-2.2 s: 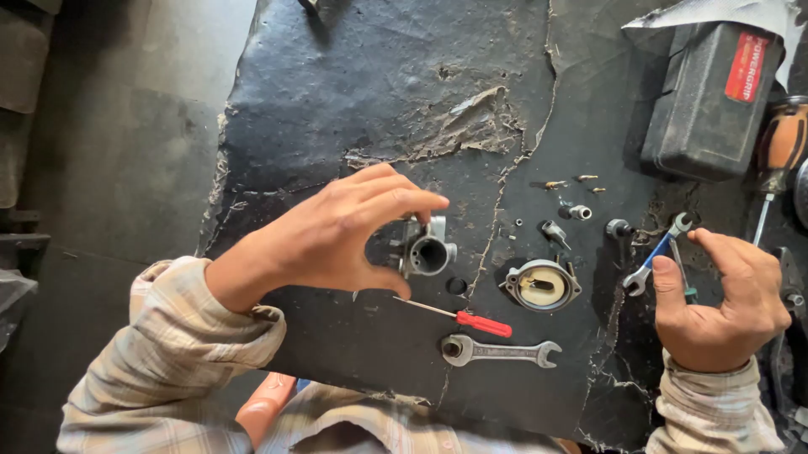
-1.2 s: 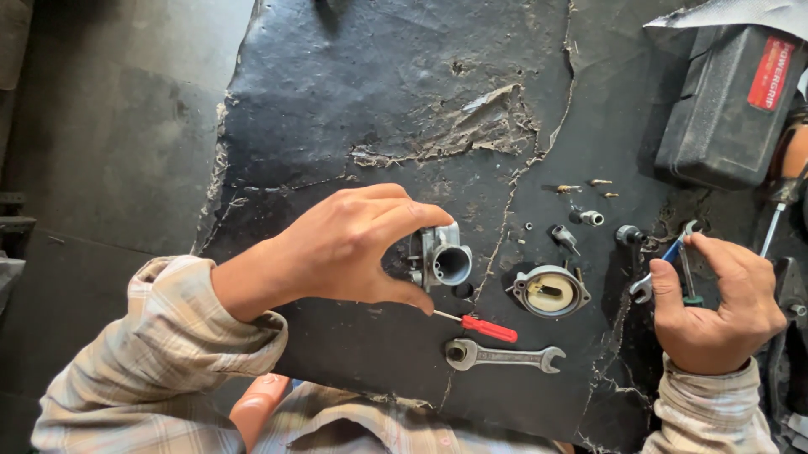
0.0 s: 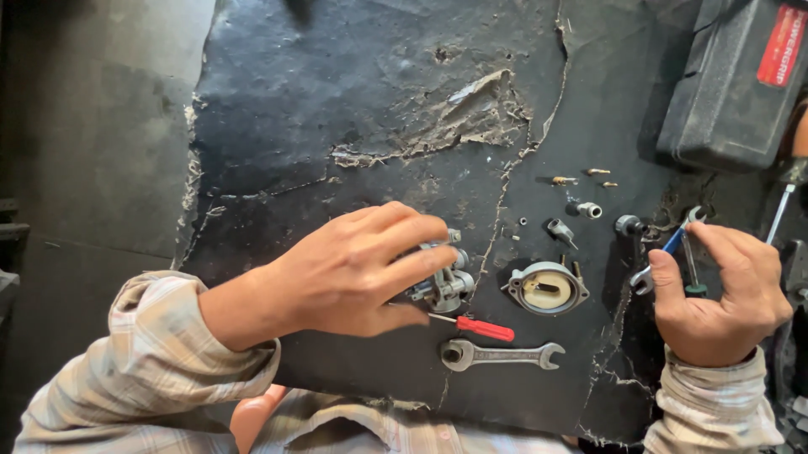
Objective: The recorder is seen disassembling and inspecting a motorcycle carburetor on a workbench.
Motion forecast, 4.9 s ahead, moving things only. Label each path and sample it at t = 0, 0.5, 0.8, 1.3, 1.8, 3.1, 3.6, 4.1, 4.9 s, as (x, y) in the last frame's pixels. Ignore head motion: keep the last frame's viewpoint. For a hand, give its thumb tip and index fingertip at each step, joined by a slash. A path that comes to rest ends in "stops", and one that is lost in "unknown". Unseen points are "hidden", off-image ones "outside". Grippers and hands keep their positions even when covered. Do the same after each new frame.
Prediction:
gray metal carburetor body: (443, 275) (435, 269) (437, 269) (435, 260) (434, 259) (410, 292) (434, 312) (433, 314) (415, 261)
left hand: (416, 321)/(452, 255) (411, 302)/(429, 228) (423, 322)/(434, 227) (407, 286)/(451, 232) (407, 305)/(444, 223) (418, 320)/(452, 269) (431, 318)/(441, 295) (436, 322)/(438, 300) (427, 215)/(432, 232)

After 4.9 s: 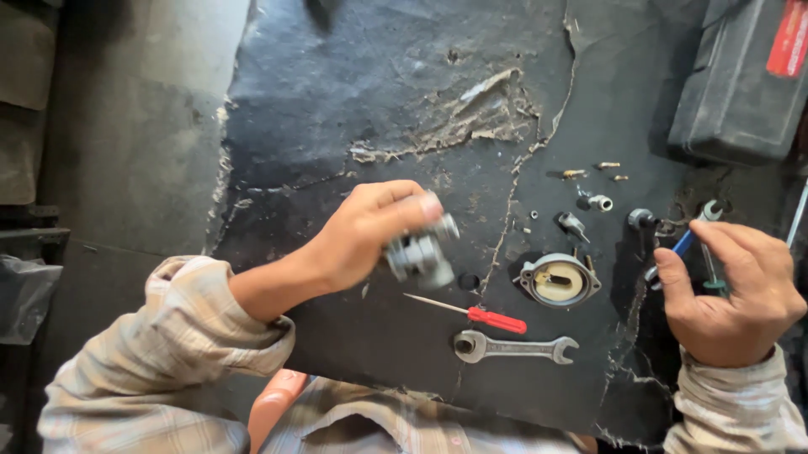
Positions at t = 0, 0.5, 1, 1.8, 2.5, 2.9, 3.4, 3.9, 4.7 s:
gray metal carburetor body: (420, 252) (382, 208) (377, 212) (403, 212) (420, 219) (435, 236) (475, 292) (477, 305) (477, 341)
left hand: (431, 207)/(437, 226) (371, 153)/(410, 200) (371, 154)/(407, 206) (378, 155)/(424, 194) (408, 194)/(425, 193) (454, 282)/(444, 210) (480, 363)/(492, 254) (487, 384)/(497, 265) (462, 340)/(485, 301)
right hand: (667, 249)/(699, 233) (676, 252)/(707, 234) (679, 253)/(709, 237) (686, 258)/(717, 244) (679, 273)/(716, 260) (675, 282)/(714, 270) (581, 427)/(546, 379) (591, 408)/(557, 392) (553, 365)/(508, 362)

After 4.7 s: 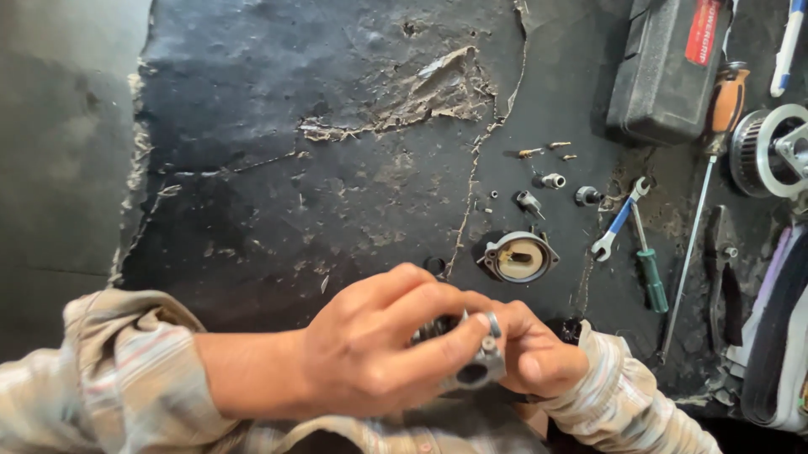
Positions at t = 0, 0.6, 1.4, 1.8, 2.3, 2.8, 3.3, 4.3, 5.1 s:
gray metal carburetor body: (465, 353) (464, 325) (463, 340) (463, 338) (461, 344) (462, 343) (461, 345) (460, 341) (450, 332)
left hand: (454, 357)/(485, 317) (441, 309)/(452, 290) (465, 371)/(489, 313) (469, 384)/(484, 325) (473, 393)/(490, 323) (474, 377)/(492, 322) (469, 370)/(495, 321) (440, 371)/(468, 355) (471, 398)/(470, 364)
right hand: (536, 366)/(489, 367) (520, 360)/(478, 341) (526, 383)/(465, 332) (516, 389)/(470, 315) (472, 357)/(462, 320) (472, 356)/(456, 308) (467, 369)/(472, 310) (461, 355)/(470, 323) (464, 352)/(471, 327)

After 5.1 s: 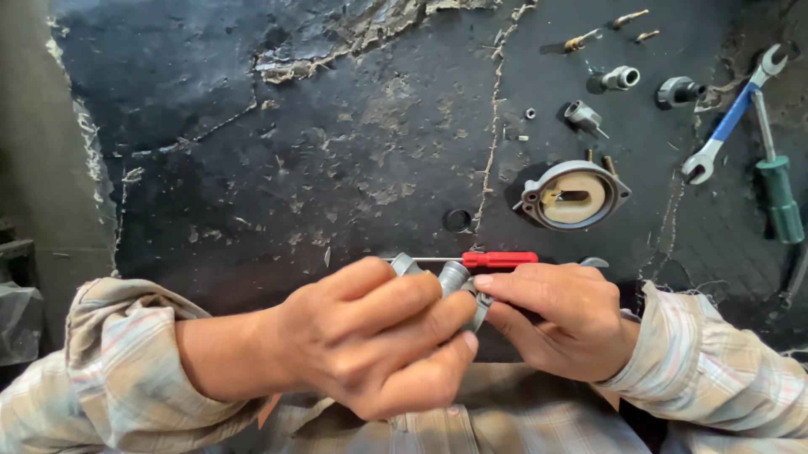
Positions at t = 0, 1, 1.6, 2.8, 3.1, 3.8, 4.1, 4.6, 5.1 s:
gray metal carburetor body: (452, 288) (445, 317) (454, 322) (465, 293) (466, 287) (464, 302) (469, 289) (460, 286) (447, 294)
left hand: (467, 370)/(459, 332) (472, 356)/(437, 293) (473, 352)/(454, 307) (439, 333)/(493, 230) (444, 318)/(490, 226) (456, 337)/(495, 253) (446, 318)/(503, 242) (436, 311)/(500, 245) (443, 352)/(478, 222)
right hand: (485, 304)/(485, 278) (479, 314)/(471, 264) (476, 326)/(469, 276) (484, 322)/(504, 272) (484, 312)/(502, 261) (488, 321)/(516, 277) (489, 336)/(514, 295) (494, 321)/(506, 305) (481, 323)/(498, 298)

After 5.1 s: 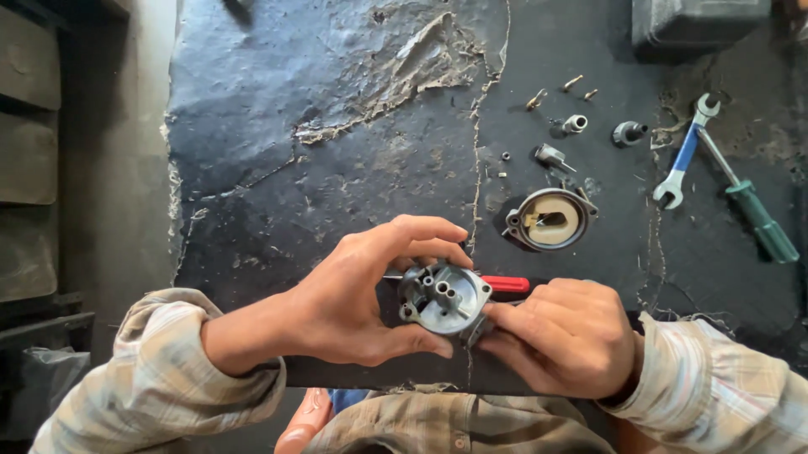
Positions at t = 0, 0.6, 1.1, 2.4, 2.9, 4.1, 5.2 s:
gray metal carburetor body: (446, 303) (454, 303) (454, 314) (455, 323) (456, 297) (470, 301) (491, 320)
left hand: (442, 352)/(460, 230) (448, 340)/(469, 245) (441, 351)/(474, 260) (451, 354)/(461, 250) (438, 349)/(447, 224) (449, 349)/(457, 235) (464, 365)/(494, 331)
right hand: (485, 341)/(493, 308) (474, 359)/(496, 310) (477, 373)/(497, 320) (488, 374)/(499, 306) (495, 342)/(501, 280) (494, 306)/(496, 271) (487, 316)/(480, 258)

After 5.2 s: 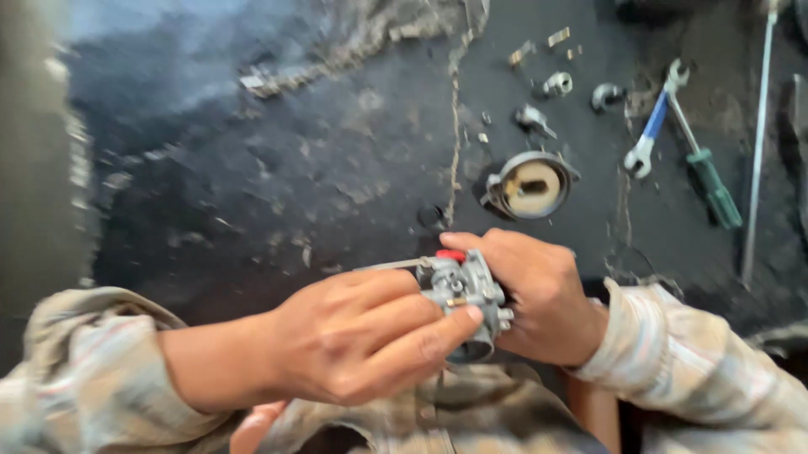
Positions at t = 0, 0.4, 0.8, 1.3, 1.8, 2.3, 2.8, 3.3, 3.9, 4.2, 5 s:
gray metal carburetor body: (463, 300) (463, 295) (463, 286) (453, 262) (426, 241) (403, 195) (397, 188) (392, 187) (391, 167) (387, 176) (387, 152)
long brass jet tube: (556, 157) (556, 157) (556, 157) (556, 157) (556, 157) (589, 163) (629, 171) hidden hidden hidden hidden
left hand: (437, 349)/(473, 311) (428, 347)/(465, 300) (437, 327)/(456, 278) (414, 295)/(420, 235) (386, 281)/(409, 196) (381, 237)/(383, 160) (381, 241)/(374, 150) (351, 208)/(374, 143) (341, 156)/(361, 138) (348, 171)/(362, 150) (348, 153)/(356, 142)
right hand: (455, 297)/(449, 236) (452, 292)/(452, 244) (462, 288)/(467, 238) (472, 289)/(481, 228) (485, 283)/(491, 236) (558, 195)/(574, 173) (650, 190)/(667, 183) unknown

